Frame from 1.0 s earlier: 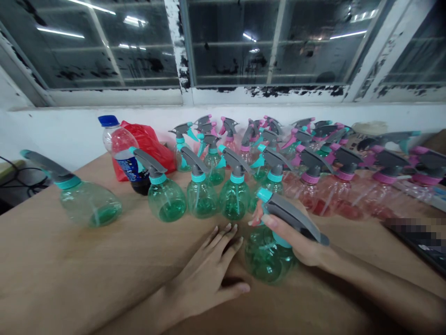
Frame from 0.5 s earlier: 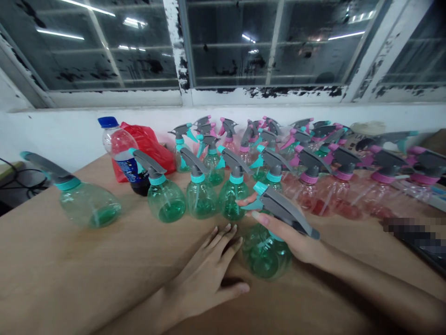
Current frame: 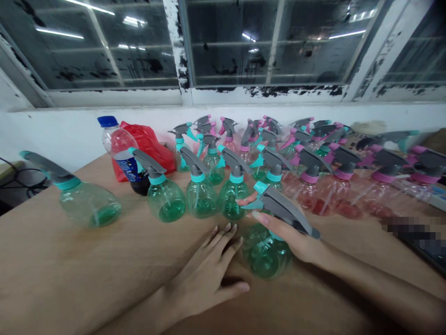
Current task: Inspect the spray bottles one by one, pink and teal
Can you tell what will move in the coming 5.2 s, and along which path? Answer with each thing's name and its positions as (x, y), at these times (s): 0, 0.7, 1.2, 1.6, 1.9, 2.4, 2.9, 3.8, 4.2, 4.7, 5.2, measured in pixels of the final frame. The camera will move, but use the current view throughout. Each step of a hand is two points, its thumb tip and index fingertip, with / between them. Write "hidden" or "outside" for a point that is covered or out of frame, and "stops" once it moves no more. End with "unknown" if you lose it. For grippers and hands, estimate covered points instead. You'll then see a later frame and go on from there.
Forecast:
green spray bottle with teal collar: (272, 236) (272, 239) (271, 236) (272, 235) (272, 236) (273, 237) (262, 244) (102, 239) (120, 211) (121, 197) (121, 197)
green spray bottle with teal collar: (163, 190) (163, 190) (163, 190) (163, 190) (163, 190) (163, 190) (163, 190) (163, 190) (162, 199) (165, 213) (199, 265)
left hand: (249, 291)/(243, 242) (249, 292)/(242, 241) (249, 291)/(244, 242) (249, 291)/(244, 243) (249, 291)/(243, 243) (249, 290)/(244, 240) (255, 287)/(240, 226) (107, 259)/(88, 233) (123, 224)/(109, 205) (116, 235)/(89, 209) (194, 323)/(180, 265)
right hand: (256, 217)/(245, 203) (260, 218)/(260, 225) (255, 215)/(246, 206) (255, 214)/(246, 206) (255, 213)/(245, 203) (259, 218)/(252, 214) (243, 225)/(234, 209) (82, 222)/(94, 196) (130, 173)/(153, 162) (131, 185)/(150, 176) (146, 264)/(172, 237)

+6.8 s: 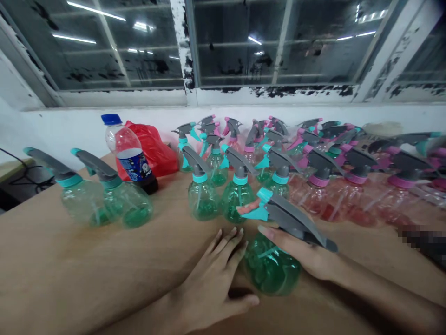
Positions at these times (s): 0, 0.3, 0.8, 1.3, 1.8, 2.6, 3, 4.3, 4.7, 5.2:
right hand: (260, 228)/(243, 208) (255, 233)/(243, 213) (258, 221)/(250, 210) (258, 222)/(248, 207) (258, 224)/(249, 208) (258, 223)/(249, 209) (264, 219)/(256, 218) (262, 225)/(251, 211) (267, 229)/(259, 223) (261, 227)/(250, 213)

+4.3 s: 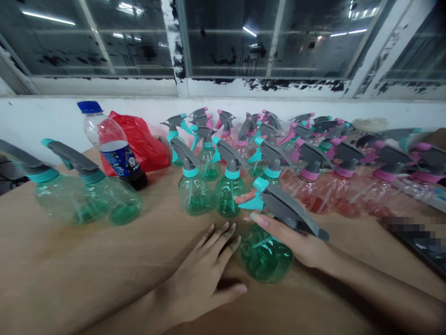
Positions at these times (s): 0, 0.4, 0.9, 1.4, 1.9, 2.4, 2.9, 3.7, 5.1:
green spray bottle with teal collar: (272, 239) (272, 239) (271, 240) (272, 240) (272, 240) (273, 243) (271, 240) (273, 240) (191, 251)
left hand: (247, 292)/(241, 240) (247, 293)/(241, 240) (246, 292)/(241, 240) (247, 292)/(241, 241) (246, 293)/(241, 242) (245, 291)/(241, 240) (246, 292)/(241, 240) (245, 292)/(242, 240) (208, 280)/(190, 233)
right hand: (253, 219)/(242, 206) (257, 223)/(250, 218) (252, 221)/(241, 207) (253, 222)/(244, 208) (254, 222)/(244, 208) (255, 220)/(253, 223) (254, 221)/(243, 206) (256, 216)/(249, 216) (141, 249)/(159, 225)

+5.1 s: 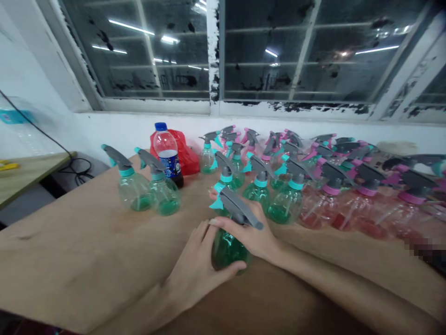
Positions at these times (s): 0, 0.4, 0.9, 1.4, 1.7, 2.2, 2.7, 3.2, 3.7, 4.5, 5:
green spray bottle with teal collar: (233, 234) (191, 203) (194, 189) (193, 185) stops
green spray bottle with teal collar: (226, 181) (226, 181) (225, 191) (226, 202) (245, 237) (305, 263) (307, 252) (303, 247) stops
left hand: (242, 262)/(229, 223) (195, 214)/(183, 192) (198, 199)/(184, 182) (204, 233)/(195, 207) (252, 270)/(231, 218) (324, 320)/(315, 253) (268, 294)/(258, 234) (266, 291)/(261, 237) (266, 287)/(264, 235) (263, 285)/(263, 233) (263, 282)/(263, 236)
right hand: (208, 223)/(213, 211) (200, 207)/(206, 189) (217, 163)/(231, 156) (220, 177)/(234, 184) (238, 215)/(262, 227) (306, 266)/(287, 226) (297, 227)/(287, 216) (293, 224)/(282, 219) (293, 224)/(282, 211) (292, 224)/(280, 213) (294, 226)/(281, 215)

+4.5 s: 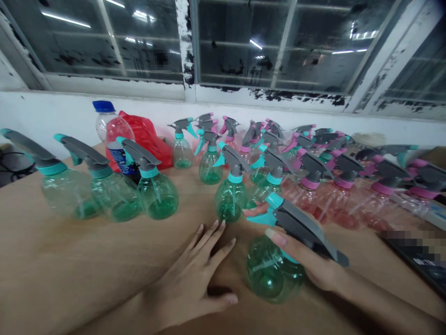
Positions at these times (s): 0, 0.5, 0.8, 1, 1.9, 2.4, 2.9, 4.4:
right hand: (265, 234)/(253, 218) (267, 237)/(253, 221) (268, 236)/(254, 218) (268, 236)/(254, 219) (267, 233)/(262, 234) (267, 237)/(255, 219) stops

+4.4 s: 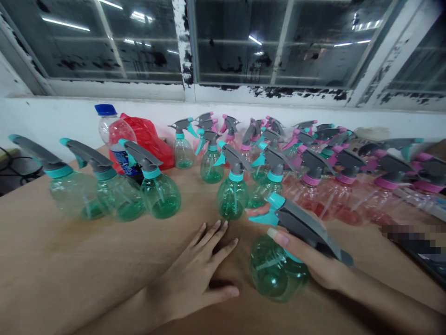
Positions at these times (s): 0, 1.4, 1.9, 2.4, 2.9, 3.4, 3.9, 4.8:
green spray bottle with teal collar: (284, 254) (227, 263) (194, 221) (195, 191) (195, 187) stops
green spray bottle with teal collar: (234, 188) (234, 188) (234, 188) (231, 191) (236, 210) (265, 248) (298, 255) (288, 243)
right hand: (269, 236)/(257, 218) (214, 238)/(215, 219) (207, 185)/(206, 171) (220, 155)/(231, 150) (222, 171)/(229, 166) (288, 276)/(283, 215) (296, 230)/(283, 214) (280, 215)/(269, 205)

